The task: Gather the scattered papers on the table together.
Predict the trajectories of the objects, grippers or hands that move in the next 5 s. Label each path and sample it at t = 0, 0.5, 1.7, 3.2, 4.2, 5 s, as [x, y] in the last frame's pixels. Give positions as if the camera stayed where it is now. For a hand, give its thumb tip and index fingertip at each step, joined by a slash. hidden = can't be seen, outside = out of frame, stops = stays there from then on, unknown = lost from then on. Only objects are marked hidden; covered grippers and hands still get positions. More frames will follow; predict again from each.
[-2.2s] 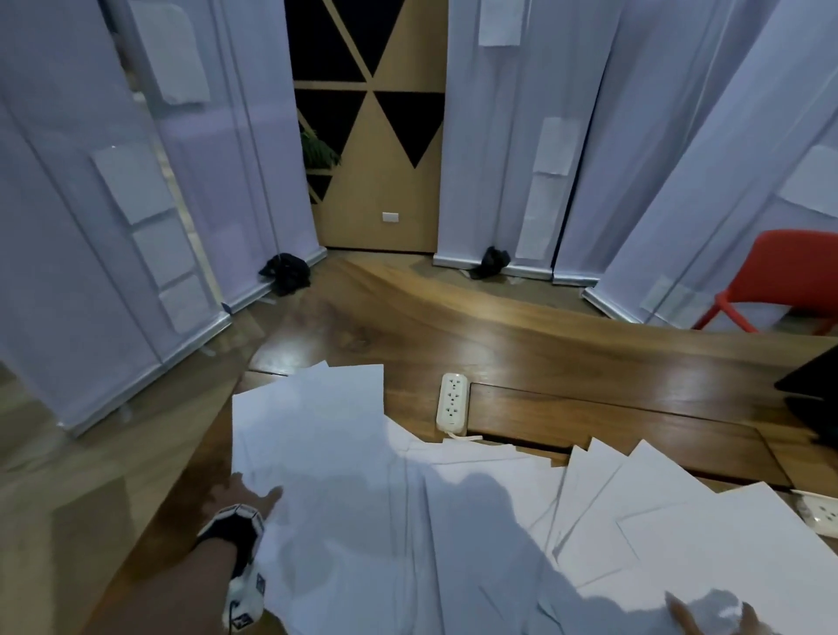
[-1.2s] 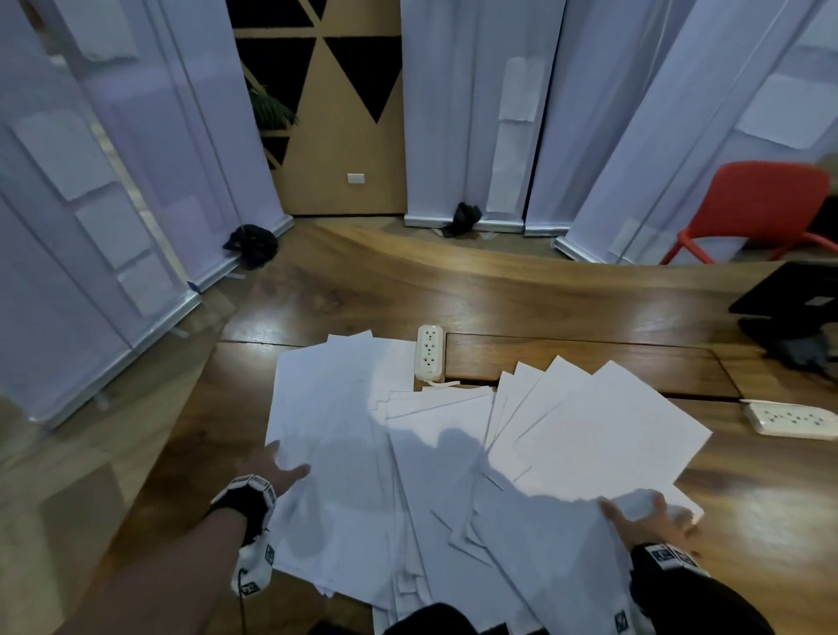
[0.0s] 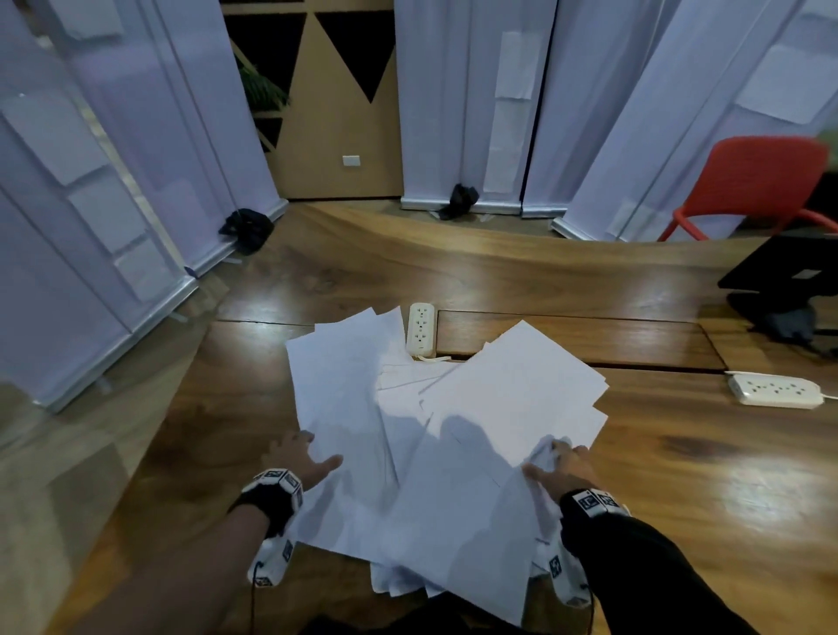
stack of white papers: [443, 452] [437, 440] [438, 444] [438, 463] [450, 462] [426, 464]
left hand: [341, 458]/[308, 438] [350, 426]/[317, 436] [350, 390]/[346, 410] [354, 467]/[344, 467] [394, 468]/[384, 476] [350, 425]/[344, 427]
right hand: [528, 468]/[559, 450] [516, 450]/[566, 435] [518, 449]/[530, 429] [526, 465]/[530, 461] [521, 465]/[540, 467] [476, 448]/[478, 416]

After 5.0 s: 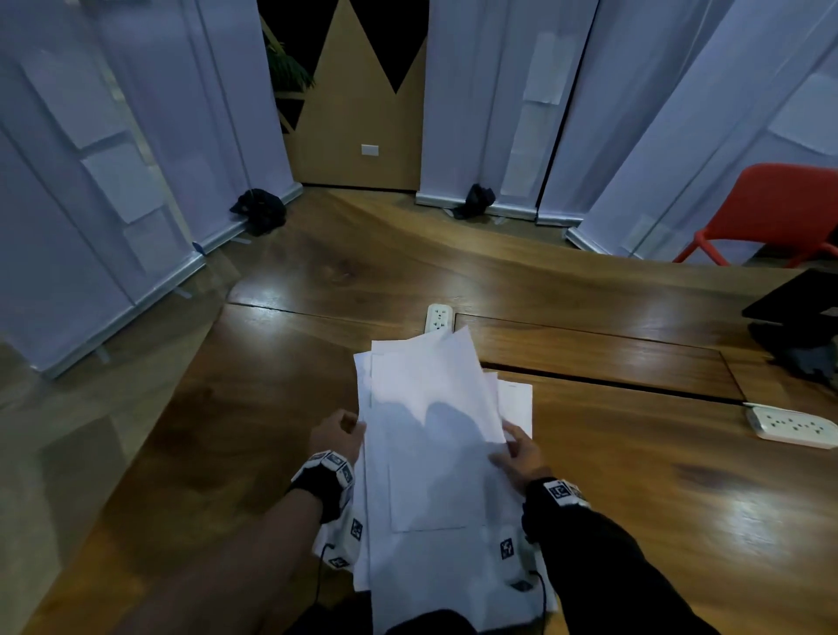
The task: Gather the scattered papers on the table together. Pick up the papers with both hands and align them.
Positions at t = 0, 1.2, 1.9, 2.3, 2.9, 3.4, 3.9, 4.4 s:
stack of white papers: [439, 471] [434, 478] [449, 486] [462, 485] [486, 496] [478, 496] [466, 496] [473, 428]
left hand: [363, 424]/[356, 426] [391, 455]/[365, 452] [400, 430]/[376, 431] [410, 428]/[396, 425] [446, 469]/[409, 449] [449, 444]/[404, 435] [453, 455]/[426, 453] [452, 407]/[421, 402]
right hand: [491, 460]/[494, 426] [498, 475]/[503, 480] [517, 493]/[528, 484] [496, 492]/[525, 489] [521, 513]/[569, 509] [533, 491]/[552, 489] [523, 509]/[519, 483] [513, 450]/[531, 438]

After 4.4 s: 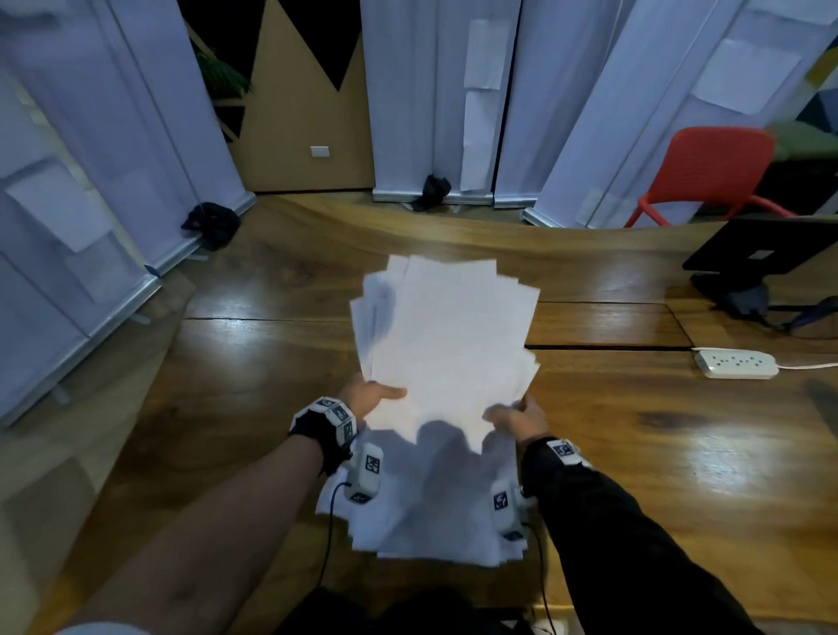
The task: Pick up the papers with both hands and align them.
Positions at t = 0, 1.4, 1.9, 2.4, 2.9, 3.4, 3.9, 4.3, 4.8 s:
stack of white papers: [443, 406] [421, 339] [430, 337] [432, 335] [436, 342] [423, 335] [413, 342] [395, 340] [397, 338]
left hand: [418, 388]/[390, 389] [361, 335]/[356, 311] [377, 339]/[369, 316] [382, 334]/[369, 323] [378, 366]/[375, 347] [367, 359]/[367, 342] [361, 370]/[356, 353] [344, 294]/[319, 288] [330, 268]/[311, 283]
right hand: [482, 421]/[499, 407] [475, 332]/[490, 309] [486, 325]/[509, 298] [487, 321]/[512, 294] [477, 343]/[494, 328] [469, 334]/[486, 318] [459, 350]/[473, 328] [442, 347]/[453, 326] [435, 336]/[457, 315]

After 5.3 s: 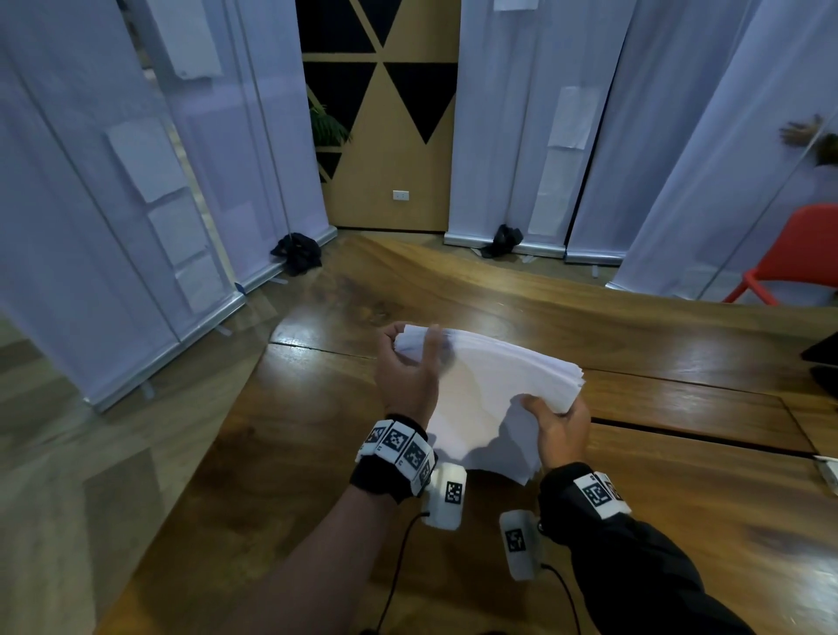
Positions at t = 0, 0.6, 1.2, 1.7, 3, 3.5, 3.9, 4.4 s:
left hand: [434, 326]/[414, 327] [446, 388]/[431, 375] [423, 425]/[423, 393] [395, 458]/[399, 450] [430, 368]/[418, 344] [436, 383]/[429, 367] [431, 391]/[429, 370] [433, 336]/[413, 348]
right hand: [519, 398]/[540, 377] [516, 392]/[518, 379] [518, 404]/[523, 388] [523, 403]/[529, 384] [522, 392]/[525, 372] [530, 381]/[530, 370] [534, 375]/[536, 353] [546, 328]/[548, 337]

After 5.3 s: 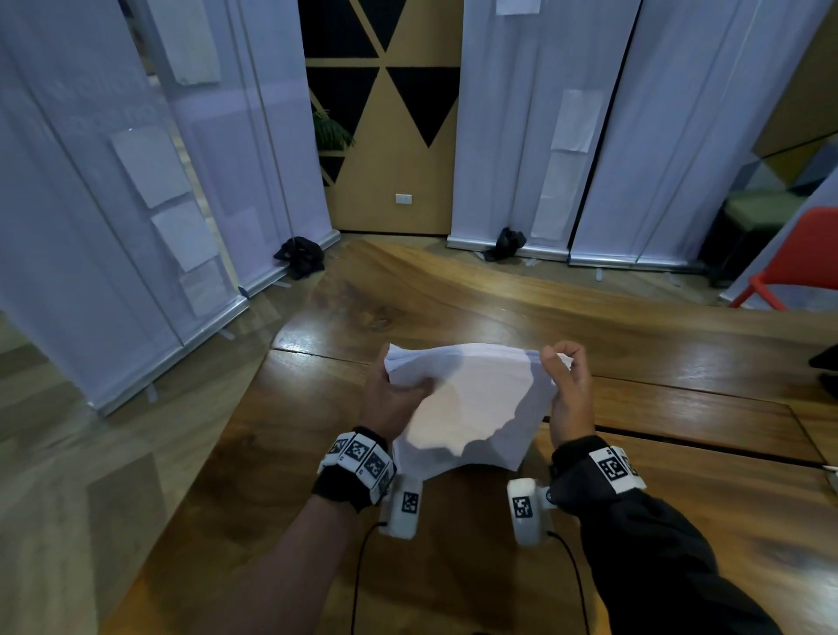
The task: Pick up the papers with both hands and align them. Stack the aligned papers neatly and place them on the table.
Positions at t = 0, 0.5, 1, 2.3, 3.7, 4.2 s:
stack of white papers: [471, 403] [468, 396] [469, 408] [459, 510] [461, 437] [458, 442]
left hand: [441, 382]/[420, 365] [433, 419]/[427, 401] [428, 431]/[425, 412] [376, 497]/[358, 495] [368, 443]/[371, 427] [367, 446]/[377, 434]
right hand: [540, 351]/[550, 356] [507, 410]/[508, 397] [504, 420]/[509, 404] [504, 530]/[517, 529] [528, 442]/[545, 412] [546, 394]/[569, 407]

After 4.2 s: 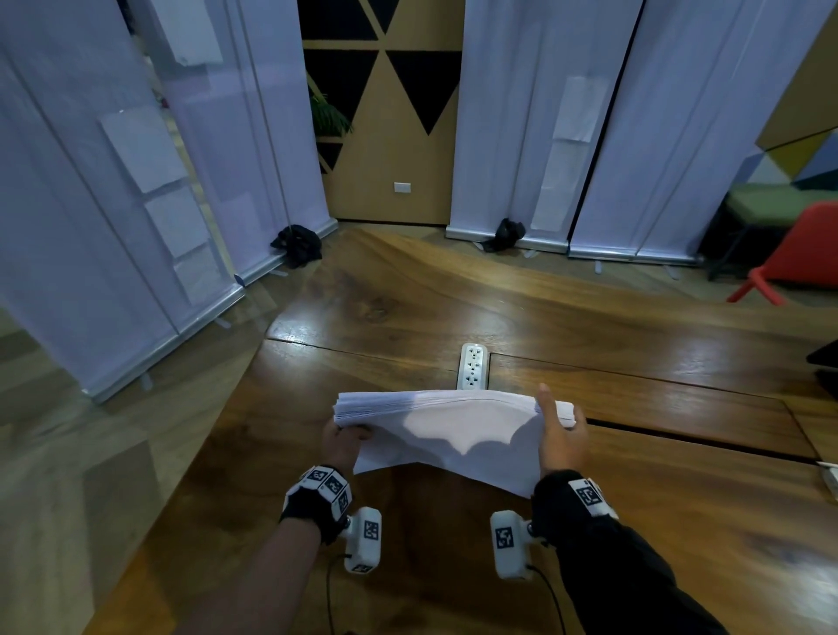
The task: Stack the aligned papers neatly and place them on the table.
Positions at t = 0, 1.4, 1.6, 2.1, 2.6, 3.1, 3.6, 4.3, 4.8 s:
stack of white papers: [453, 436] [457, 432] [454, 434] [456, 430] [456, 431] [463, 441] [458, 465] [445, 502] [466, 417]
left hand: [361, 439]/[371, 427] [364, 373]/[356, 387] [356, 378]/[356, 393] [377, 378]/[361, 390] [376, 378]/[364, 387] [391, 441]/[372, 408] [407, 446]/[401, 435] [392, 488]/[378, 491] [378, 435]/[370, 426]
right hand: [543, 389]/[566, 402] [539, 387]/[557, 397] [542, 392]/[571, 397] [548, 389]/[551, 402] [547, 394]/[559, 400] [572, 376]/[554, 402] [566, 382]/[552, 420] [513, 516]/[524, 511] [532, 458]/[548, 430]

